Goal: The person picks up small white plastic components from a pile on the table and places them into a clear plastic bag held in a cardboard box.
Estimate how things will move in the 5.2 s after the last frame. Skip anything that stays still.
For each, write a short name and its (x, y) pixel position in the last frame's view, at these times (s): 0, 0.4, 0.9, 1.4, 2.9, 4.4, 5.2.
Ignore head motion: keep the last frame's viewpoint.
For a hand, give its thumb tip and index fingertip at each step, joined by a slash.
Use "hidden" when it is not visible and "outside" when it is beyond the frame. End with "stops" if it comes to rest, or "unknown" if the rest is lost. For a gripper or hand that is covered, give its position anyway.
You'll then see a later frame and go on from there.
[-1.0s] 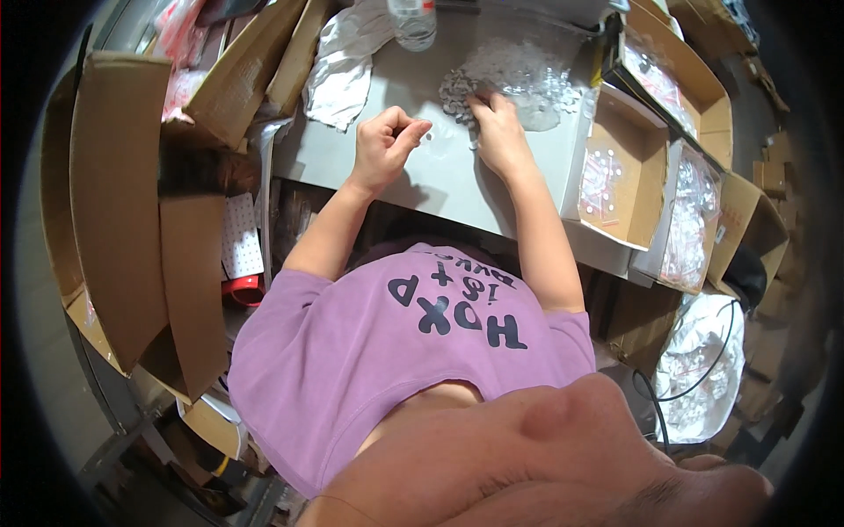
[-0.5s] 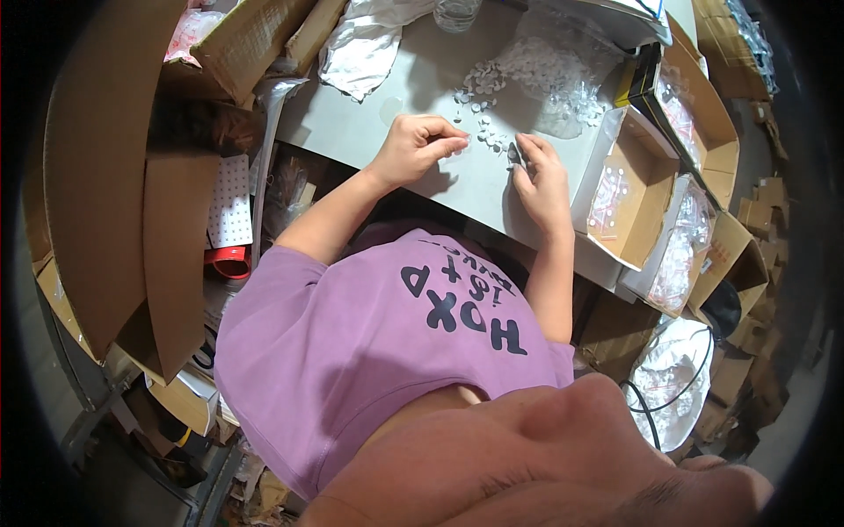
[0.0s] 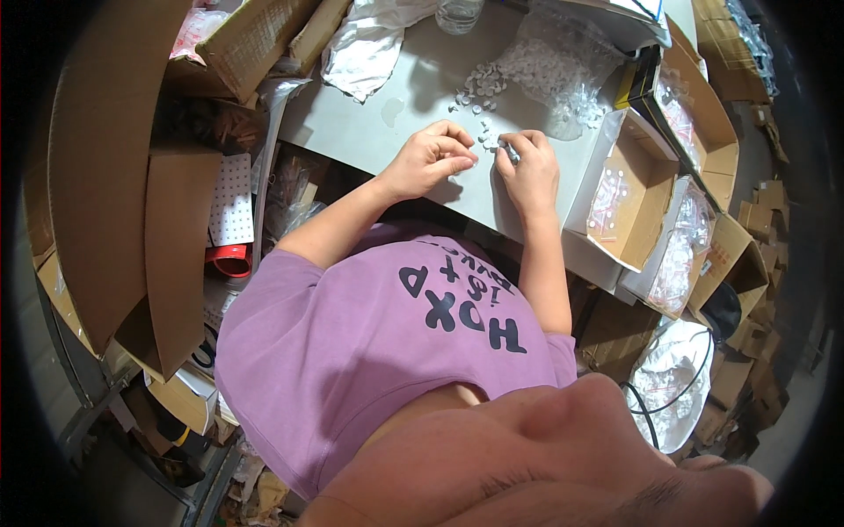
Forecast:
small clear plastic bag: (467, 161) (468, 181) (494, 178) (506, 201) hidden hidden hidden
small clear plastic bag: hidden hidden hidden hidden hidden (472, 166) (502, 178)
few small white plastic components: (496, 144) (513, 168) (497, 178) (506, 201) hidden hidden hidden
few small white plastic components: hidden hidden hidden hidden hidden (505, 154) (510, 174)
left hand: (469, 167)/(473, 162) (482, 176)/(470, 166) (497, 191)/(493, 178) (509, 240)/(528, 212) (605, 177)/(604, 174) (478, 166)/(469, 164) (518, 200)/(518, 187)
right hand: (503, 153)/(506, 139) (509, 165)/(512, 161) (509, 180)/(509, 168) (516, 212)/(519, 198) (639, 263)/(644, 262) (502, 152)/(503, 146) (510, 186)/(506, 175)

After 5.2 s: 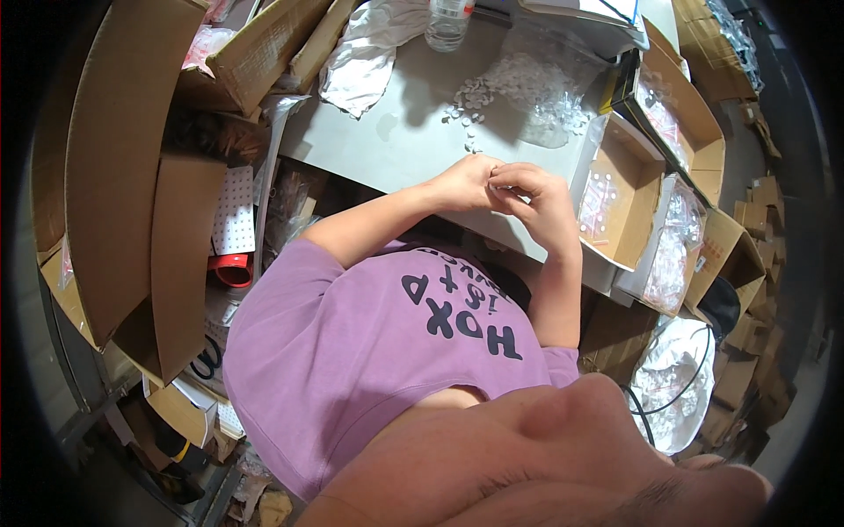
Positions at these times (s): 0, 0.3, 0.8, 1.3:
small clear plastic bag: (493, 187) (502, 190) (527, 207) (536, 213)
few small white plastic components: (500, 183) (502, 190) (519, 202) (536, 215)
left hand: (510, 208)/(509, 195) (514, 215)/(515, 201) (523, 213)/(525, 186) (532, 200)/(531, 193)
right hand: (501, 193)/(496, 183) (513, 192)/(509, 177) (522, 214)/(529, 207) (549, 213)/(550, 207)

